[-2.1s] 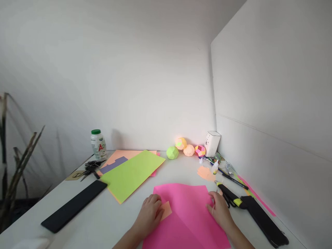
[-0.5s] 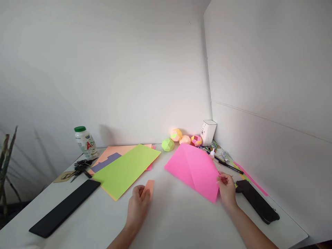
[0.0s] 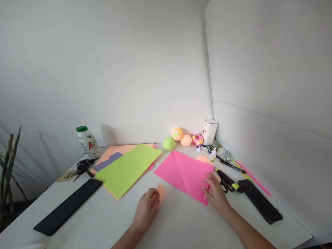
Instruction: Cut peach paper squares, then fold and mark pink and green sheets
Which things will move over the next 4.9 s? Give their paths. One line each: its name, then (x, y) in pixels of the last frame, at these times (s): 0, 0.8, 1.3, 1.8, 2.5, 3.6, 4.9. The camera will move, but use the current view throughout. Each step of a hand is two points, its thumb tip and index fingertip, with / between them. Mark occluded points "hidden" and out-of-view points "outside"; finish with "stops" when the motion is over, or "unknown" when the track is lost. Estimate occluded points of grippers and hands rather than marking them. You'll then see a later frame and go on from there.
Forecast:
creased pink paper sheet: (184, 174) (197, 165) stops
small peach paper square: (161, 194) (172, 210) (183, 188) (182, 192) (182, 192) (183, 189) (207, 171)
short red pen refill: hidden (181, 189) (195, 183) (193, 187) (192, 188) (195, 186) (211, 175)
left hand: (157, 196)/(157, 197) (166, 209)/(167, 212) (132, 184)/(129, 176) (126, 184)/(127, 188) (123, 184)/(125, 191) (128, 187)/(127, 183) (126, 186)/(125, 191)
right hand: (203, 189)/(201, 185) (174, 199)/(175, 196) (186, 182)/(188, 184) (188, 186)/(188, 190) (188, 186)/(188, 192) (192, 182)/(190, 185) (206, 172)/(207, 168)

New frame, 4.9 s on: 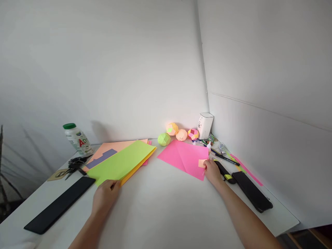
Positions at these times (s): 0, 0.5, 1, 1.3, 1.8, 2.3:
lime green paper sheet: (122, 162) (120, 162) (119, 162) (125, 160) (163, 195) (174, 219)
left hand: (119, 182)/(119, 187) (117, 181)/(118, 185) (116, 181)/(118, 184) (119, 179)/(122, 183) (172, 231)/(171, 236) (150, 220)/(146, 228)
right hand: (201, 165)/(202, 161) (205, 169)/(205, 164) (214, 170)/(211, 168) (214, 167)/(208, 163) (176, 214)/(179, 221) (176, 219)/(179, 217)

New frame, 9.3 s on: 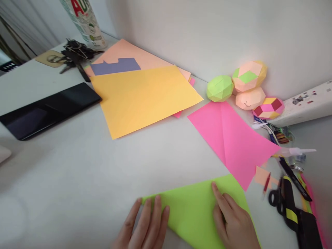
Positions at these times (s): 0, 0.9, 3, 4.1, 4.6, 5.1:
lime green paper sheet: (195, 212) (195, 209) (195, 211) (196, 207) (197, 214) (202, 226)
left hand: (163, 230)/(169, 209) (161, 225)/(166, 206) (160, 227)/(168, 207) (163, 229)/(168, 205) outside/(159, 205) outside/(184, 207)

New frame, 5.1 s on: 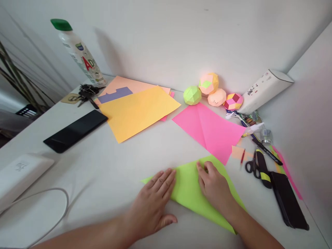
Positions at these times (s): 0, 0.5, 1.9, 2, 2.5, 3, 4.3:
lime green paper sheet: (191, 191) (193, 191) (193, 192) (193, 192) (189, 182) (187, 180) (193, 190)
left hand: (181, 225)/(176, 181) (185, 177)/(189, 176) (185, 179)/(194, 171) (185, 180)/(191, 173) (178, 200)/(176, 181) (171, 188)/(174, 178) (189, 223)/(190, 178)

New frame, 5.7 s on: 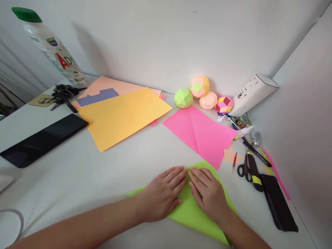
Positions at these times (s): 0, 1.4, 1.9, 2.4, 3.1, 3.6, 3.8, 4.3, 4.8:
lime green paper sheet: (187, 205) (178, 196) (185, 202) (187, 202) (182, 199) (181, 199) (182, 199) (187, 207) (186, 203)
left hand: (181, 200)/(189, 178) outside/(141, 195) (171, 195)/(178, 179) (163, 226)/(182, 205) outside/(206, 246) outside outside outside/(159, 201) (145, 179)/(133, 163)

